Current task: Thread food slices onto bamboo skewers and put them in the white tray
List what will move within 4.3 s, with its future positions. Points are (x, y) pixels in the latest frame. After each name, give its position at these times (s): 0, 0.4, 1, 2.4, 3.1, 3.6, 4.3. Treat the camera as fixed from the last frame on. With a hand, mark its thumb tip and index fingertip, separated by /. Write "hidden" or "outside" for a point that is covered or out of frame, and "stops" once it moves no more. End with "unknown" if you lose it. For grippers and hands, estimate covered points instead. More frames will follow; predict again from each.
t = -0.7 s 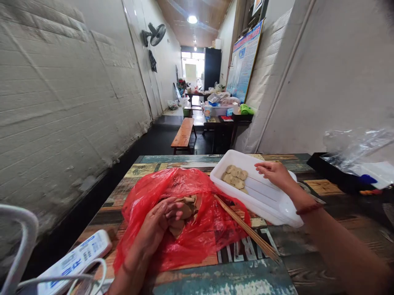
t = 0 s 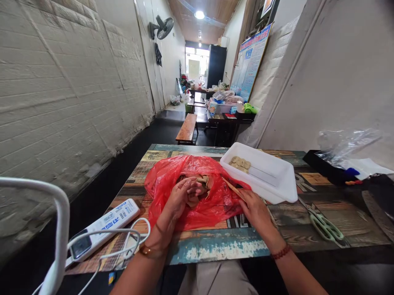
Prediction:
bundle of bamboo skewers: (245, 201) (247, 201) (239, 200) (246, 193) (252, 201) (256, 206) (259, 211)
single bamboo skewer: hidden hidden hidden hidden (229, 198) (205, 180) (209, 207)
left hand: (193, 181)/(198, 180) (194, 183)/(198, 181) (198, 188)/(200, 188) (211, 209)/(212, 213) (204, 205)/(202, 210) (190, 189)/(186, 193) (202, 197)/(195, 203)
right hand: (242, 200)/(236, 190) (243, 197)/(239, 190) (240, 208)/(237, 199) (241, 190)/(243, 190) unknown

